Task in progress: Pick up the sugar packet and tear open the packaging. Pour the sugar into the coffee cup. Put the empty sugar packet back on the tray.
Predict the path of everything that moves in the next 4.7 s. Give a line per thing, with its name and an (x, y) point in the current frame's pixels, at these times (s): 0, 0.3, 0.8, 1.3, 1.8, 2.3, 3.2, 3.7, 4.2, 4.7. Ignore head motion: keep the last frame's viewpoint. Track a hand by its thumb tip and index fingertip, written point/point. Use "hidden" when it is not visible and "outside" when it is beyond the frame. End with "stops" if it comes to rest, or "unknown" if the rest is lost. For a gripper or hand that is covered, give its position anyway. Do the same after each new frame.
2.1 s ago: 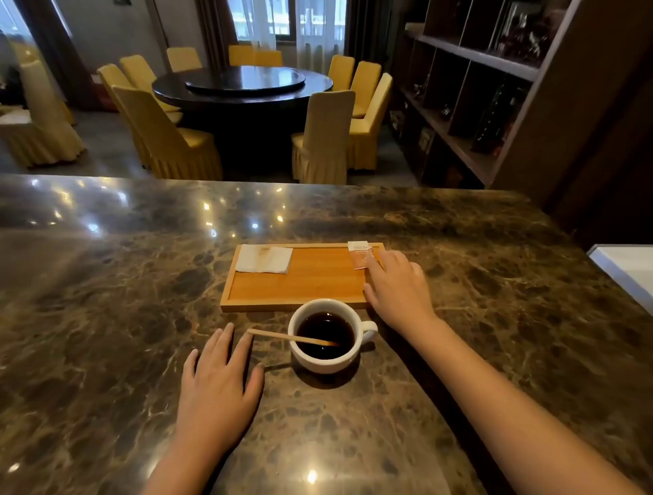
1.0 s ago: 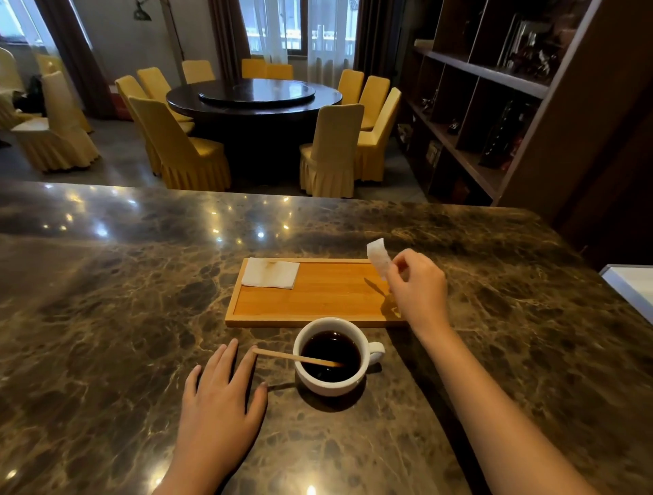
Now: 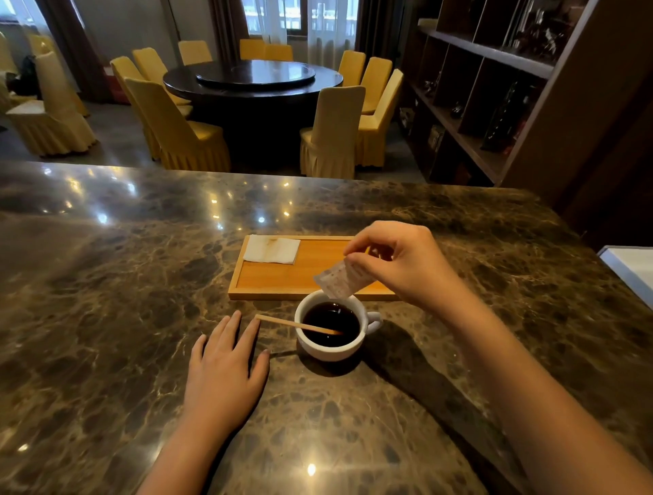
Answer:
small sugar packet: (344, 279) (339, 279) (344, 273) (397, 244) (391, 236) (365, 246) (372, 253) stops
wooden stirrer: (298, 325) (298, 325) (298, 325) (298, 325) (298, 325) (298, 325) (298, 325) (262, 325) (367, 298) (350, 313)
right hand: (348, 256)/(342, 253) (340, 259)/(335, 255) (368, 254)/(363, 259) (398, 265)/(399, 256) (393, 249)/(394, 253) (365, 257)/(369, 258) (349, 262)/(347, 244) (272, 329)/(266, 317) (371, 282)/(373, 259) (370, 303)/(363, 295)

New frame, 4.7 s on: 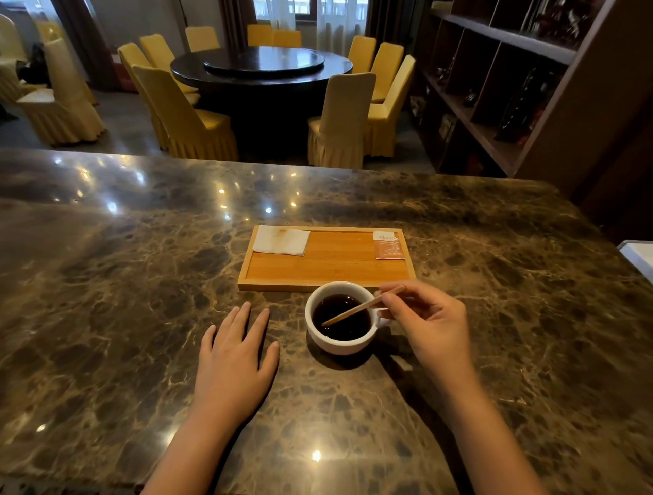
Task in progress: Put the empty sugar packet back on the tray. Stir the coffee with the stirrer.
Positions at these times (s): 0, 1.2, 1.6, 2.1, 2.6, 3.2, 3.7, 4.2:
wooden stirrer: (362, 306) (385, 311) (366, 300) (370, 317) (384, 308) (402, 294) (389, 243) hidden
right hand: (384, 297)/(377, 288) (398, 307)/(391, 302) (387, 296)/(378, 288) (385, 305)/(377, 302) (396, 301)/(386, 300) (431, 275)/(421, 273) (431, 210)/(418, 203) (276, 237)/(272, 236)

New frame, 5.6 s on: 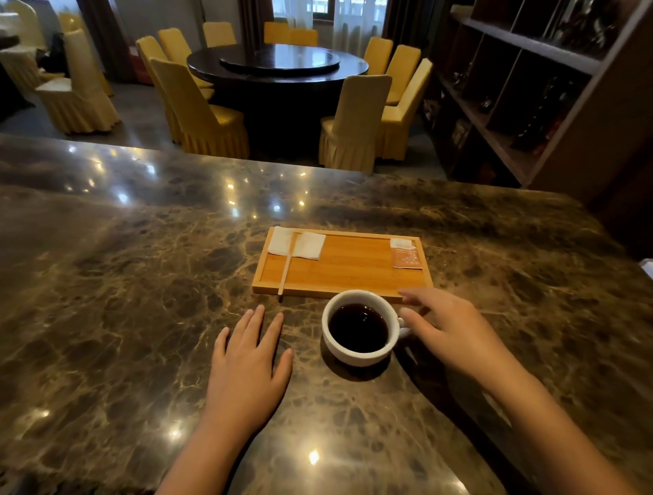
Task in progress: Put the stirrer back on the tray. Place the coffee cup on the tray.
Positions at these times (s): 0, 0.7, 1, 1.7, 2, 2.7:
white coffee cup: (360, 328) (361, 331) (380, 293) (358, 234) stops
right hand: (399, 308)/(393, 288) (400, 324)/(399, 346) (418, 290)/(413, 307) (388, 230)/(382, 246) (384, 234)/(382, 249) (388, 229)/(390, 231)

